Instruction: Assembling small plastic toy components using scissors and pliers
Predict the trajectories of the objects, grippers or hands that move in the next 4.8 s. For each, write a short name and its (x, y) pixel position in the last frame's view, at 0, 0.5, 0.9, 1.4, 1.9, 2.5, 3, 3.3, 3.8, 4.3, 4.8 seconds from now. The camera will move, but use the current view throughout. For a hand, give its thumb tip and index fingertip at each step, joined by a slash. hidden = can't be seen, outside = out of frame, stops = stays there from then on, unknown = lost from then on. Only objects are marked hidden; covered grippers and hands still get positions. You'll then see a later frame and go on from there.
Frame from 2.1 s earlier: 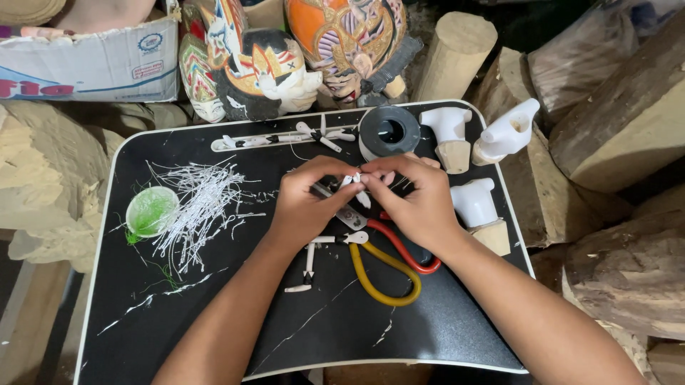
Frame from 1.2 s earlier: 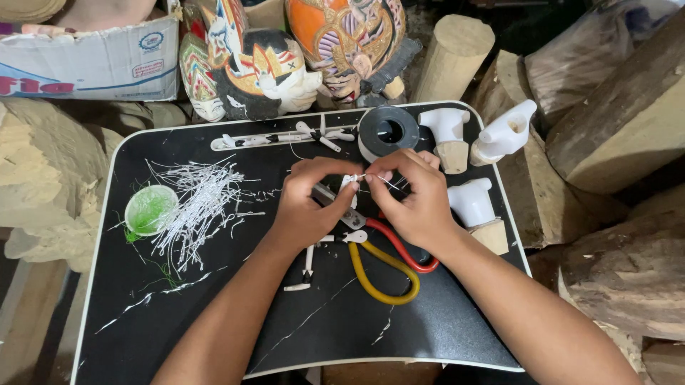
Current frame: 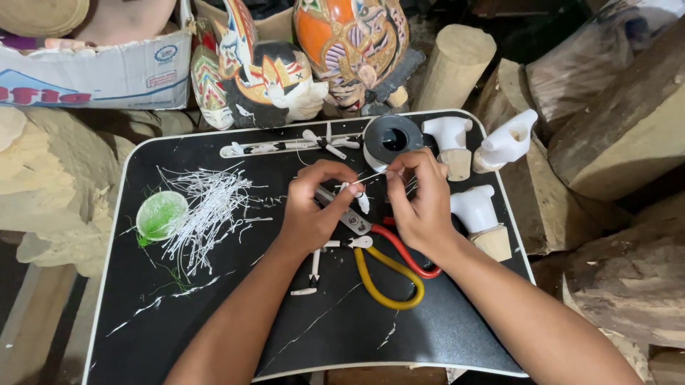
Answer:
white jointed puppet arm with string: (356, 195) (357, 190) (362, 191) (368, 189) (367, 196) (356, 192) (335, 159) (344, 155) (355, 158) (354, 153) (354, 162)
left hand: (358, 185)/(357, 180) (354, 175)/(359, 170) (360, 178)/(364, 169) (365, 179)/(373, 171) (357, 178)/(372, 180) (362, 199)/(368, 181) (353, 174)/(351, 184) (353, 172)/(365, 168) (348, 172)/(368, 152) (347, 175)/(341, 139) (362, 183)/(373, 178)

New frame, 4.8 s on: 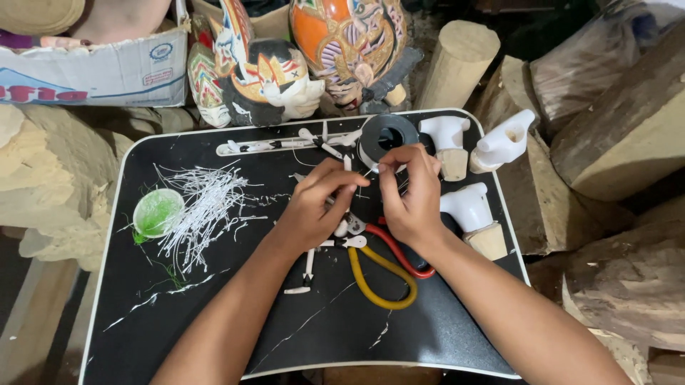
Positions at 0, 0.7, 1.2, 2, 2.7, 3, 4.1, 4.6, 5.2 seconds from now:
white jointed puppet arm with string: (347, 163) (334, 156) (333, 157) (327, 149) (353, 194) (348, 200) hidden hidden (302, 185)
left hand: (354, 184)/(366, 179) (342, 176)/(352, 171) (352, 179)/(351, 174) (342, 175)/(344, 172) (342, 174)/(341, 175) (345, 180)/(350, 179) (350, 174)/(351, 175) (335, 168)/(336, 170) (330, 164)/(332, 165)
right hand: (385, 165)/(385, 164) (376, 167)/(377, 166) (380, 167)/(377, 163) (376, 168)/(375, 166) (375, 170)/(375, 166) (375, 171)/(374, 168) (368, 175)/(365, 170) (370, 297)/(369, 223) (393, 274)/(387, 234)

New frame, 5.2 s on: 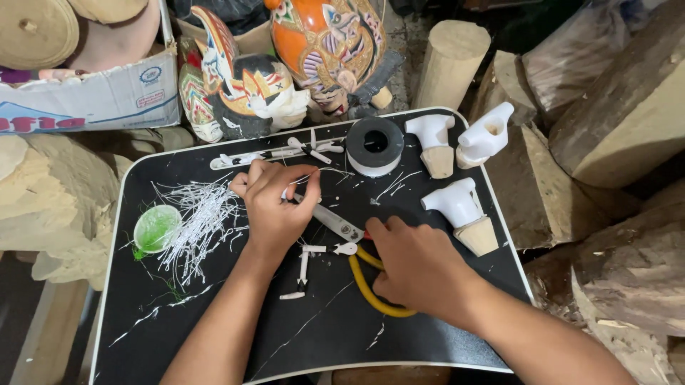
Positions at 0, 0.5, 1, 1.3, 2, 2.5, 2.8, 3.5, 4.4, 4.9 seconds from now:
white jointed puppet arm with string: (289, 194) (277, 188) (269, 184) (266, 185) (275, 189) (277, 191) (275, 191) (268, 189) (295, 199) (306, 208)
scissors with red and yellow handles: (367, 246) (389, 234) (387, 227) (389, 226) (390, 216) (391, 210) (393, 210) (389, 206) (371, 222) (365, 234)
left hand: (315, 171)/(317, 172) (305, 169)/(306, 168) (297, 165)/(293, 163) (294, 164)/(290, 160) (306, 169)/(302, 168) (308, 170)/(304, 169) (307, 170)/(304, 169) (297, 165)/(293, 164) (298, 168)/(294, 167) (311, 176)/(310, 175)
right hand: (384, 275)/(377, 236) (372, 281)/(409, 240) (376, 240)/(391, 255) (378, 234)/(393, 257) (391, 205)/(403, 251) (391, 189)/(403, 245) (394, 186)/(405, 243) (392, 190)/(400, 245) (370, 236)/(377, 222) (366, 253)/(372, 216)

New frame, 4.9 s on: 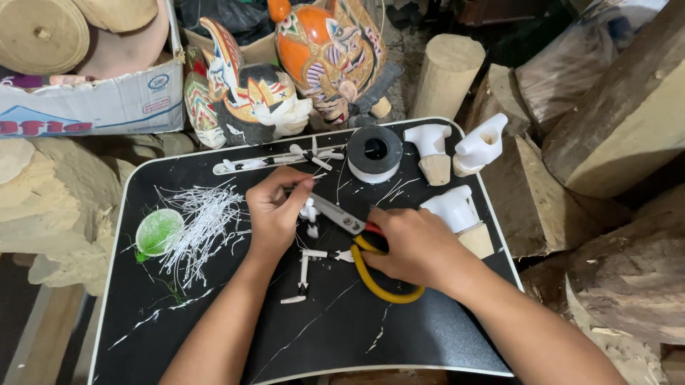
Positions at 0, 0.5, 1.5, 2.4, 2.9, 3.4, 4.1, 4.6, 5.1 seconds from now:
white jointed puppet arm with string: (308, 212) (325, 212) (345, 221) (353, 208) (333, 206) (342, 206) (348, 209) (335, 209) (340, 214)
left hand: (313, 181)/(313, 179) (317, 184)/(316, 180) (352, 204)/(351, 200) (345, 197)/(343, 194) (342, 194)/(340, 181) (342, 193)/(341, 188) (333, 185)/(336, 187) (328, 183)/(327, 182) (337, 191)/(333, 191)
right hand: (366, 256)/(372, 220) (361, 258)/(363, 224) (361, 198)/(353, 194) (379, 177)/(373, 180) (369, 183)/(368, 173) (352, 201)/(350, 189) (354, 198)/(352, 191) (350, 206)/(351, 201) (359, 199)/(356, 194)

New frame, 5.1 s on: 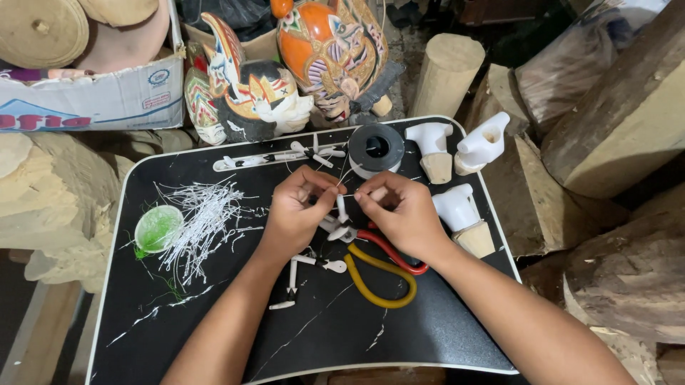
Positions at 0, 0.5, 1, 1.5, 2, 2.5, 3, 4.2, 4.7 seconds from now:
white jointed puppet arm with string: (341, 212) (353, 212) (367, 216) (362, 211) (368, 204) (364, 208) (360, 206) (361, 221) (358, 221)
left hand: (339, 189)/(335, 188) (345, 189)/(343, 186) (354, 201)/(354, 192) (356, 205)/(352, 197) (348, 197)/(348, 191) (350, 203)/(347, 198) (347, 202)/(347, 196) (348, 196)/(345, 202) (348, 195)/(345, 199)
right hand: (361, 197)/(358, 192) (359, 191)/(361, 183) (359, 193)/(359, 190) (354, 198)/(351, 199) (354, 203)/(353, 190) (351, 212)/(349, 182) (351, 207)/(349, 192) (355, 205)/(353, 180) (360, 198)/(355, 186)

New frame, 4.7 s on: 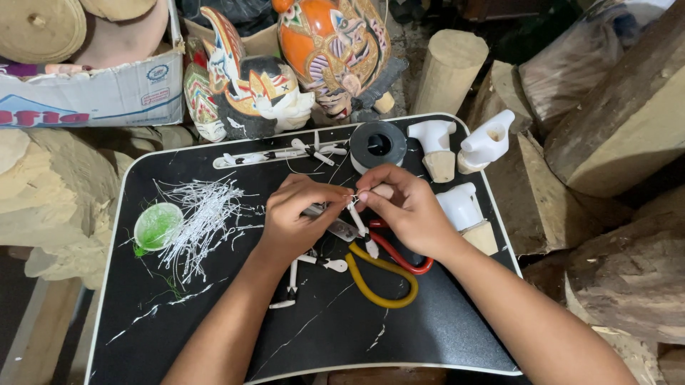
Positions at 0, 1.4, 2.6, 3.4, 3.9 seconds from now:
white jointed puppet arm with string: (359, 221) (347, 221) (339, 224) (334, 221) (340, 225)
left hand: (349, 195)/(346, 199) (339, 196)/(334, 177) (327, 184)/(302, 179) (319, 180)/(296, 176) (332, 190)/(312, 178)
right hand: (361, 198)/(356, 186) (360, 224)/(354, 220) (353, 233)/(348, 233) (351, 232)/(346, 232) (363, 198)/(356, 192)

